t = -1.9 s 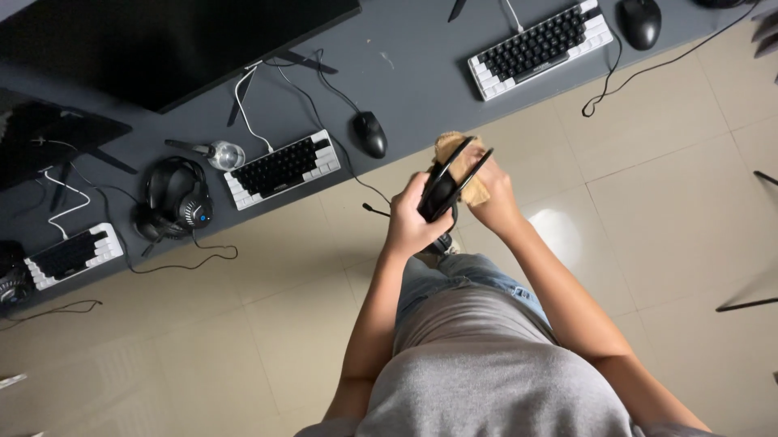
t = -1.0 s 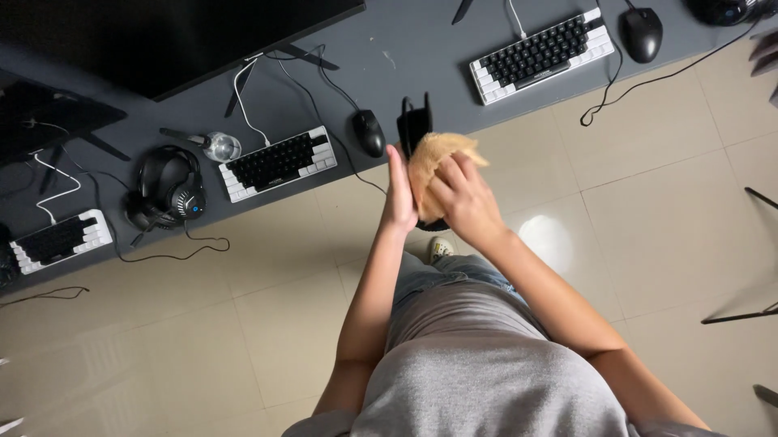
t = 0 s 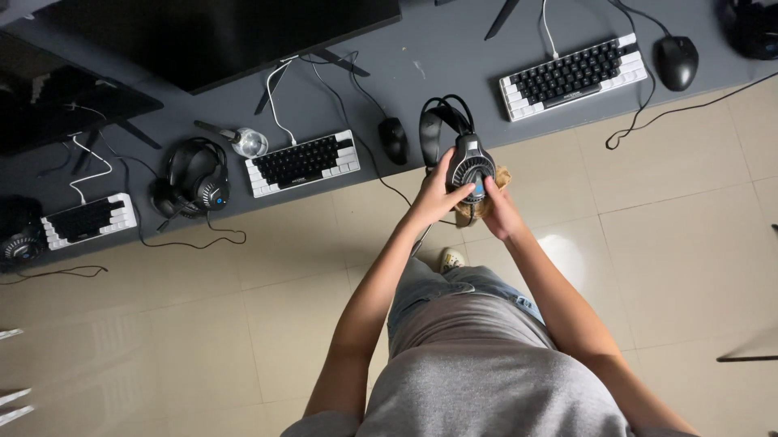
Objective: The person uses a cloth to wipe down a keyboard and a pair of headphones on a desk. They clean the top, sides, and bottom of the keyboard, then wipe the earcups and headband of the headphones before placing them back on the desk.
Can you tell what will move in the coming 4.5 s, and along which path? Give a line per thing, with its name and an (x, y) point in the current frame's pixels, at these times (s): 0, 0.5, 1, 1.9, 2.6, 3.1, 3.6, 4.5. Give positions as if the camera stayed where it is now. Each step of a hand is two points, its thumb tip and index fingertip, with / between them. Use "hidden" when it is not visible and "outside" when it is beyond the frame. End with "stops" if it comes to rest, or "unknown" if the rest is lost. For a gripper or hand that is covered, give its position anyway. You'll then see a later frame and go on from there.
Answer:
black headphones: (455, 148) (430, 102) (436, 93) (378, 177) stops
tan cloth: (481, 200) (491, 188) (486, 190) (380, 225) (383, 225) (418, 213) (489, 240) (490, 234)
clear spray bottle with black nozzle: (247, 142) (247, 142) (247, 142) (247, 142) (254, 173) (336, 207) (432, 211) (436, 154)
left hand: (473, 185)/(454, 146) (466, 146)/(452, 108) (463, 130)/(455, 107) (299, 200)/(288, 197) (287, 166)/(283, 163) (362, 191)/(360, 178) (424, 195)/(423, 187) (427, 156)/(421, 146)
right hand: (491, 176)/(476, 170) (493, 177)/(489, 163) (485, 181)/(478, 171) (373, 218)/(368, 221) (380, 216)/(377, 220) (416, 211)/(412, 203) (485, 235)/(478, 225) (488, 233)/(483, 225)

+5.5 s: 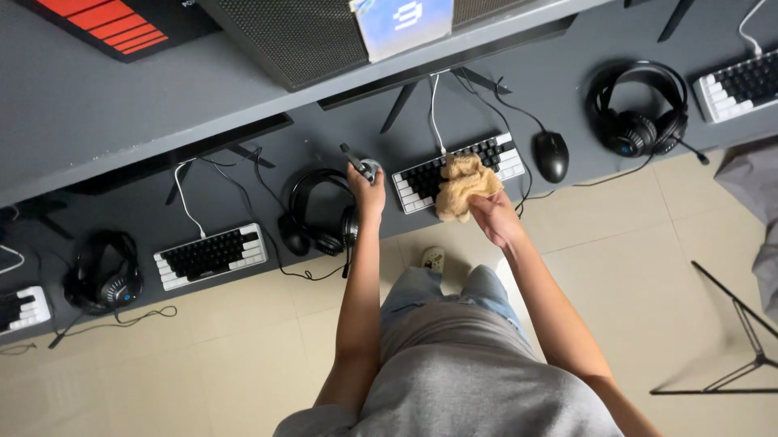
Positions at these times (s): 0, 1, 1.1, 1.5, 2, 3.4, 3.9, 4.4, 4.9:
tan cloth: (466, 187) (410, 154) (404, 151) (388, 133) (381, 121) (395, 125) (399, 115) (398, 94) (378, 130)
clear spray bottle with black nozzle: (366, 170) (278, 84) stops
black and white keyboard: (456, 174) (456, 174) (456, 174) (456, 174) (456, 174) (456, 174) (456, 174) (342, 79) (342, 59)
left hand: (381, 169)/(354, 157) (375, 124)/(362, 107) (366, 129)/(359, 108) (366, 113)/(367, 129) (362, 119)/(366, 126) (361, 84)/(363, 83) (349, 143)/(327, 131) (354, 159)/(335, 150) (370, 141)/(349, 122)
right hand: (470, 197)/(465, 179) (423, 128)/(407, 132) (418, 124)/(401, 128) (385, 100)/(372, 103) (370, 91)/(361, 84) (378, 133)/(377, 126) (388, 130)/(390, 126) (395, 93)/(394, 93) (372, 150)/(369, 137)

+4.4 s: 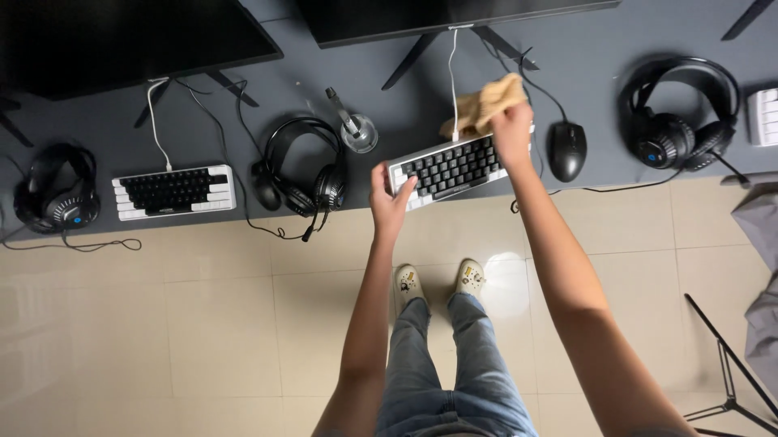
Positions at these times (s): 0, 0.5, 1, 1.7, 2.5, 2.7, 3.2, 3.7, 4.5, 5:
tan cloth: (490, 106) (459, 166) (504, 163) (508, 177) (502, 196) (515, 180) (524, 151) (523, 129) (474, 195) (480, 181)
black and white keyboard: (456, 169) (473, 194) (524, 217) (529, 209) (510, 197) (513, 192) (515, 161) (525, 161) (526, 178) (514, 184)
left hand: (414, 179)/(393, 162) (448, 185)/(427, 159) (495, 183)/(477, 165) (465, 179)/(493, 150) (468, 210)/(452, 182) (466, 220)/(446, 187) (453, 201)/(435, 161) (464, 196)/(450, 152) (453, 166)/(455, 154) (425, 164)/(446, 152)
right hand: (486, 104)/(484, 102) (446, 192)/(444, 170) (485, 166)/(489, 145) (482, 197)/(487, 173) (484, 209)/(493, 188) (514, 174)/(506, 166) (522, 117)/(521, 102) (510, 108)/(506, 102) (441, 241)/(446, 205) (443, 171)/(445, 148)

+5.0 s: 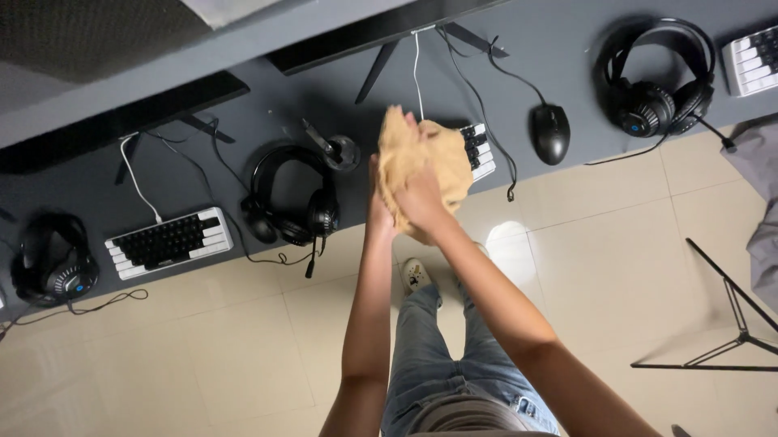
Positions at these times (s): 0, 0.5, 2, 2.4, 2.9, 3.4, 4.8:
tan cloth: (423, 168) (426, 172) (445, 151) (449, 139) (449, 142) (457, 140) (427, 158)
black and white keyboard: (444, 164) (446, 164) (434, 167) (421, 164) (424, 169) (420, 165) (422, 163)
left hand: (372, 162)/(392, 147) (370, 167)/(394, 156) (370, 166)/(382, 160) (358, 169)/(367, 162) (359, 166)/(370, 161) (352, 172)/(363, 164) (350, 176)/(359, 167)
right hand: (386, 165)/(383, 144) (386, 187)/(383, 142) (426, 149)/(449, 122) (438, 117)/(450, 98) (445, 150)/(465, 125) (460, 147)/(462, 122) (403, 151)/(419, 124)

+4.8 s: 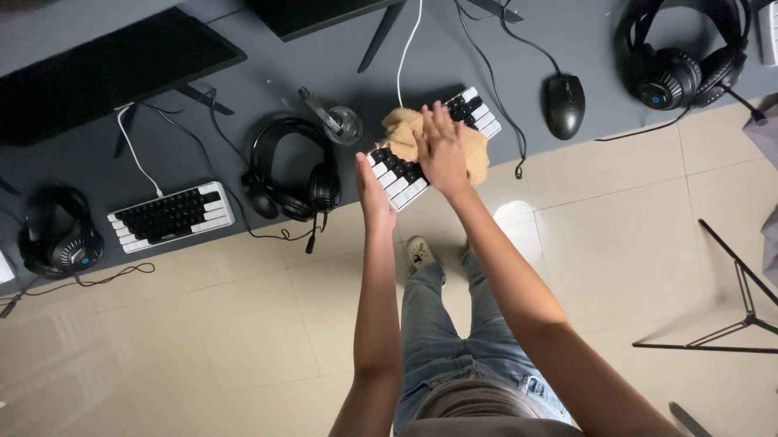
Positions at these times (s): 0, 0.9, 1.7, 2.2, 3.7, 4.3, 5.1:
tan cloth: (438, 143) (447, 125) (467, 171) (451, 186) (490, 187) (389, 174) (368, 208)
black and white keyboard: (432, 148) (429, 144) (411, 148) (388, 164) (372, 171) (374, 179) (392, 197)
left hand: (357, 158)/(366, 149) (351, 162)/(374, 155) (367, 170)/(349, 162) (432, 178)/(428, 176) (424, 175)/(397, 112) (419, 210)/(354, 145) (403, 232)/(333, 181)
right hand: (413, 135)/(431, 107) (449, 132)/(442, 106) (506, 160)/(478, 153) (484, 179)/(466, 168) (498, 187)/(489, 160) (389, 137)/(371, 126) (356, 210)/(354, 172)

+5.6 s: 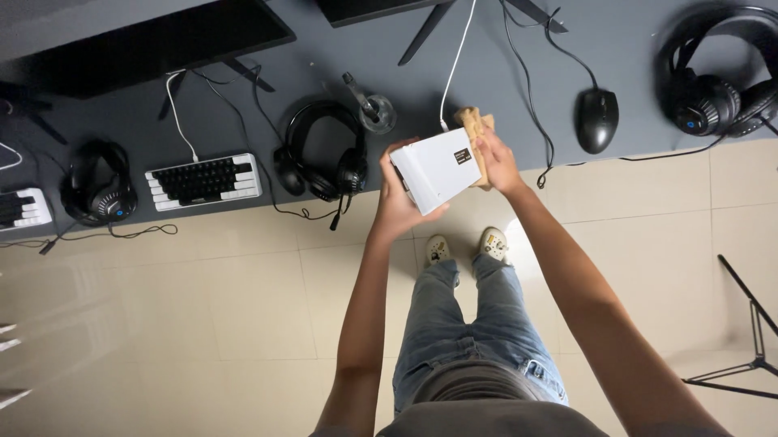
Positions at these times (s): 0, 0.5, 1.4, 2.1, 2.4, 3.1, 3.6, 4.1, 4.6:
tan cloth: (479, 142) (492, 153) (499, 185) (602, 197) (612, 177) (527, 32) (429, 33) (439, 20) (486, 116)
black and white keyboard: (438, 168) (438, 163) (447, 140) (471, 129) (452, 126) (403, 125) stops
thin black cable: (536, 123) (536, 123) (536, 123) (536, 123) (536, 123) (489, 74) (448, 62) (445, 59) (470, 66)
left hand: (448, 203)/(404, 142) (446, 202)/(403, 139) (479, 186)/(432, 112) (539, 159)/(562, 82) (523, 145)/(536, 77) (487, 51)/(490, 47) (449, 52)/(447, 53) (448, 53)/(440, 49) (461, 93)/(463, 87)
right hand: (479, 138)/(476, 122) (495, 150)/(494, 135) (529, 179)/(508, 164) (644, 191)/(613, 167) (655, 163)/(622, 145) (547, 11)/outside (430, 4)/(425, 6) outside (487, 84)/(477, 84)

